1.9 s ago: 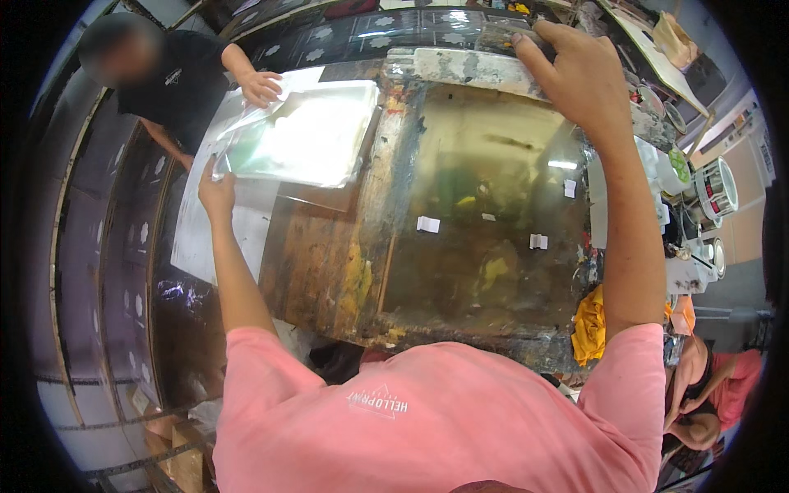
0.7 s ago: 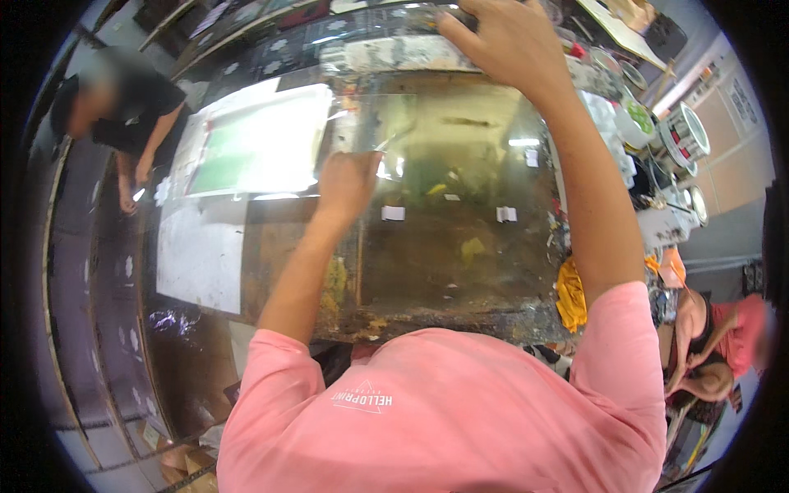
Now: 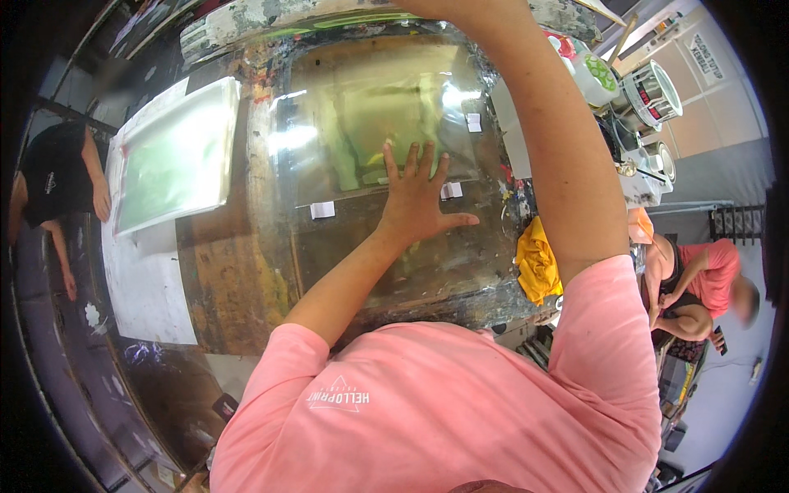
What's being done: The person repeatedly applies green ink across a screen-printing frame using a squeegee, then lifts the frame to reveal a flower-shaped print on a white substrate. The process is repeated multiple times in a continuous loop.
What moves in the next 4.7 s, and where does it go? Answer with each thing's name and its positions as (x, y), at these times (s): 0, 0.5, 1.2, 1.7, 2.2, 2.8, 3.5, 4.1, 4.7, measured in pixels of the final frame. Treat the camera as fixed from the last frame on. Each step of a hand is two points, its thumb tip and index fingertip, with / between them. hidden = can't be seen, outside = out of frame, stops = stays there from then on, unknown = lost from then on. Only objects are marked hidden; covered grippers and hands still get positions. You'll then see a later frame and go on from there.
screen-printing frame: (357, 10) (343, 28) (384, 117) (383, 118) (384, 116) (391, 84) (370, 13) (342, 21) (342, 29)
wooden squeegee: hidden hidden (377, 196) (356, 77) (372, 132) (346, 57) outside outside outside
clear plastic sheet: (376, 136) (370, 135) hidden hidden hidden (372, 152) (360, 116) (140, 187) (58, 320)
left hand: (474, 224)/(444, 154) (462, 203)/(426, 139) (351, 227)/(299, 192) (351, 230)/(296, 188) (348, 223)/(292, 183) (331, 172)/(263, 138) (298, 138)/(264, 114) (129, 223)/(104, 224) (207, 183)/(198, 169)
right hand: outside outside (388, 206)/(394, 185) (359, 82)/(370, 71) (376, 146)/(390, 128) (357, 59)/(391, 42) outside outside outside

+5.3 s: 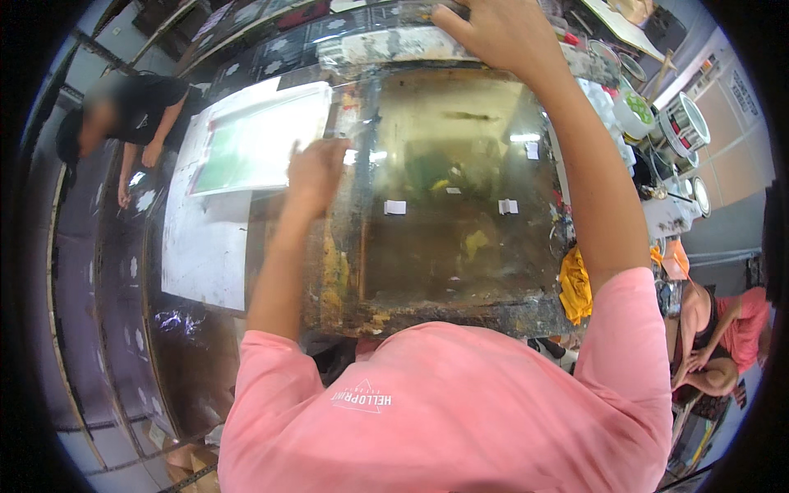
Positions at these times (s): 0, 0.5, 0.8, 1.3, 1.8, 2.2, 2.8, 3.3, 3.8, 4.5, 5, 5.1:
screen-printing frame: (444, 44) (450, 44) (447, 40) (442, 42) (455, 133) (456, 136) (459, 135) (456, 134) (471, 105) (476, 52) (468, 55) (466, 52)
wooden squeegee: (429, 12) hidden hidden hidden (450, 155) (443, 203) (440, 92) (446, 171) (438, 81) (420, 12) (424, 14) (427, 16)
clear plastic sheet: (335, 136) (447, 148) (446, 147) (446, 147) hidden hidden hidden hidden (453, 156) (455, 145) (426, 121) (379, 124)
left hand: (347, 146)/(340, 145) (515, 236)/(498, 172) (519, 241)/(502, 178) (506, 204)/(480, 154) (419, 209)/(383, 172) (418, 232)/(376, 192) (418, 232)/(372, 184) (414, 224)/(372, 183) (384, 138)/(332, 115) (425, 211)/(380, 181) (342, 149)/(318, 126) (299, 160)/(275, 138)
right hand: (444, 12)/(471, 18) (439, 2)/(471, 16) outside/(470, 11) (440, 5)/(471, 14) (456, 163)/(468, 152) (450, 214)/(455, 197) (439, 96)/(451, 90) (450, 178)/(464, 164) (450, 89)/(472, 79) (436, 12)/(467, 16) (437, 16)/(469, 19) (440, 16)/(471, 21)

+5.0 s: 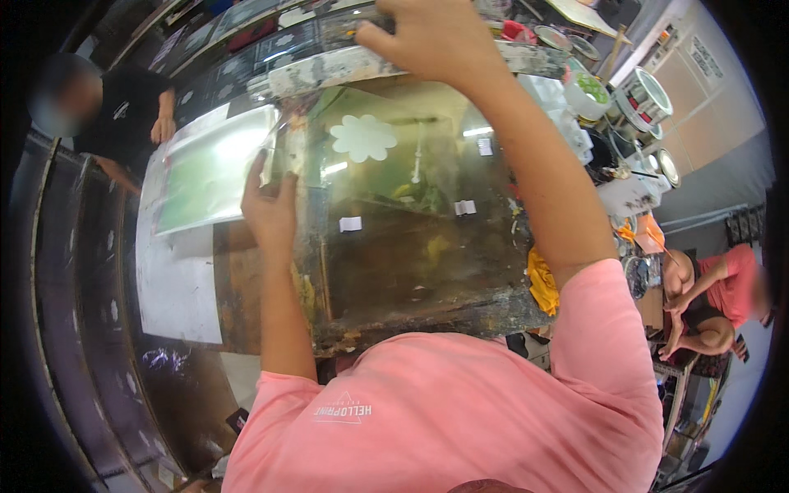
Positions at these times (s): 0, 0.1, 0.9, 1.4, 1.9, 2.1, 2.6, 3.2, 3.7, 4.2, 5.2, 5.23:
screen-printing frame: (401, 62) (398, 59) (365, 51) (373, 55) (364, 51) (363, 47) (376, 54) (376, 60) (365, 66) (374, 53) (360, 76) (358, 75)
wooden squeegee: (351, 26) (354, 27) (367, 18) (365, 22) (364, 18) hidden hidden hidden hidden hidden hidden hidden
clear plastic sheet: (362, 138) (317, 146) (122, 226) (122, 226) (122, 226) (122, 226) hidden hidden hidden hidden hidden hidden
clear plastic sheet: hidden hidden (214, 176) (216, 173) (219, 172) (284, 162) (398, 156) (398, 158) (389, 159) (385, 161) (386, 171) (386, 171)
left hand: (290, 173)/(265, 153) (250, 189)/(225, 169) (243, 205)/(225, 186) (215, 185)/(219, 182) (231, 175)/(232, 167) (335, 182)/(325, 165) (481, 228)/(448, 173) (488, 233)/(457, 176) (464, 214)/(438, 169) (228, 173)/(196, 177) (449, 240)/(416, 187) (450, 246)/(418, 192)
right hand: (363, 26)/(399, 23) (367, 26)/(402, 25) (374, 21)/(398, 3) (376, 26)/(400, 6) (373, 20)/outside (371, 13)/(407, 13) (364, 8)/(403, 13) (362, 7)/(401, 6) (369, 11)/(408, 14) (371, 15)/(405, 15) stops

